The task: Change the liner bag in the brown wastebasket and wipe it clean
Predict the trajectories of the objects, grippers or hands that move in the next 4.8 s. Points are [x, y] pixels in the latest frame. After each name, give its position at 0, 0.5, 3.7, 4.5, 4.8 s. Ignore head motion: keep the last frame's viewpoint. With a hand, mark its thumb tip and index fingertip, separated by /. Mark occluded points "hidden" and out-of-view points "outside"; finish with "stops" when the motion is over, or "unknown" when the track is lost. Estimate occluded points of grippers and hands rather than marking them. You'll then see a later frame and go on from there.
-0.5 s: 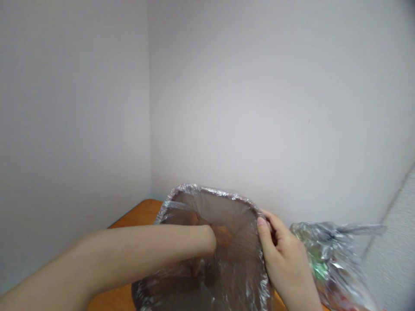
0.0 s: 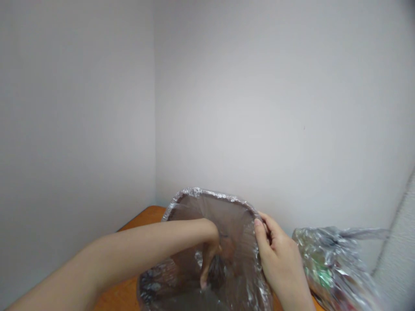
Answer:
brown wastebasket: [206, 259] [205, 259] [206, 246] [214, 235] [214, 236]
empty gray liner bag: [217, 259] [214, 262] [204, 242] [211, 232] [211, 233]

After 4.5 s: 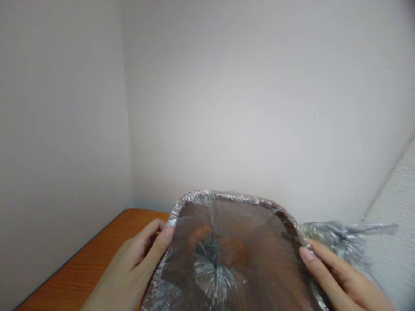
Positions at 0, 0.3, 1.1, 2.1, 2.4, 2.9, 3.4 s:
brown wastebasket: [230, 263] [231, 265] hidden [223, 251] stops
empty gray liner bag: [224, 257] [225, 259] hidden [224, 229] stops
left hand: [174, 230]/[173, 249] [175, 229]/[173, 246] [154, 215]/[165, 210] [175, 213]/[194, 222] [173, 214]/[190, 223] [145, 205]/[159, 212] [170, 213]/[185, 221]

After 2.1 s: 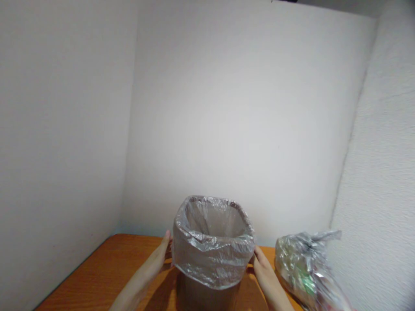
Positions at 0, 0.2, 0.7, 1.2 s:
left hand: [170, 230]/[186, 239] [169, 231]/[182, 241] [140, 225]/[152, 232] [165, 230]/[177, 240]
right hand: [247, 248]/[242, 244] [252, 251]/[247, 250] [276, 245]/[270, 245] [266, 243]/[257, 243]

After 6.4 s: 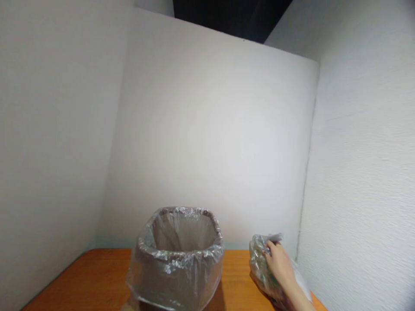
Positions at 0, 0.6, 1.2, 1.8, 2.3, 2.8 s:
empty gray liner bag: hidden hidden [179, 257] [183, 224] [182, 227] [181, 230]
tied full trash bag: [276, 275] [228, 283] [229, 274] stops
right hand: [268, 253]/[264, 249] [227, 267]/[220, 262] [216, 286]/[214, 278] [218, 204]/[217, 206] [202, 210]/[203, 214] [200, 205]/[201, 205]

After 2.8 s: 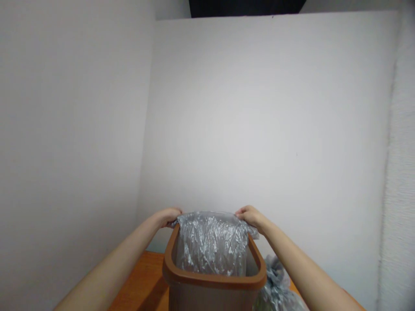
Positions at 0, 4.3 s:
empty gray liner bag: [213, 242] outside
right hand: [232, 214]/[233, 214] outside

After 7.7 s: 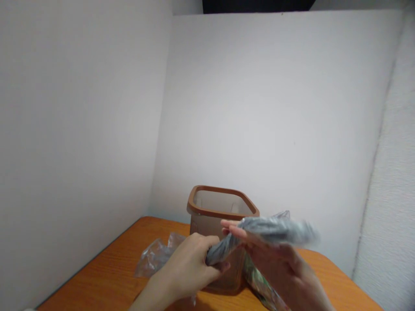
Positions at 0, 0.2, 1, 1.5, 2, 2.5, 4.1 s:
empty gray liner bag: [220, 251] [222, 250] [217, 248] [216, 242] [196, 252] [184, 260] [171, 249]
left hand: [224, 268]/[223, 268] [223, 267]/[218, 269] [216, 267]/[212, 266] [216, 250]/[216, 250] [185, 220]/[196, 239] [166, 198]/[164, 224] [165, 205]/[158, 213]
right hand: [251, 250]/[230, 229] [243, 256]/[229, 230] [235, 252]/[223, 233] [240, 242]/[237, 256] [196, 288]/[202, 229] [203, 304]/[215, 221] unknown

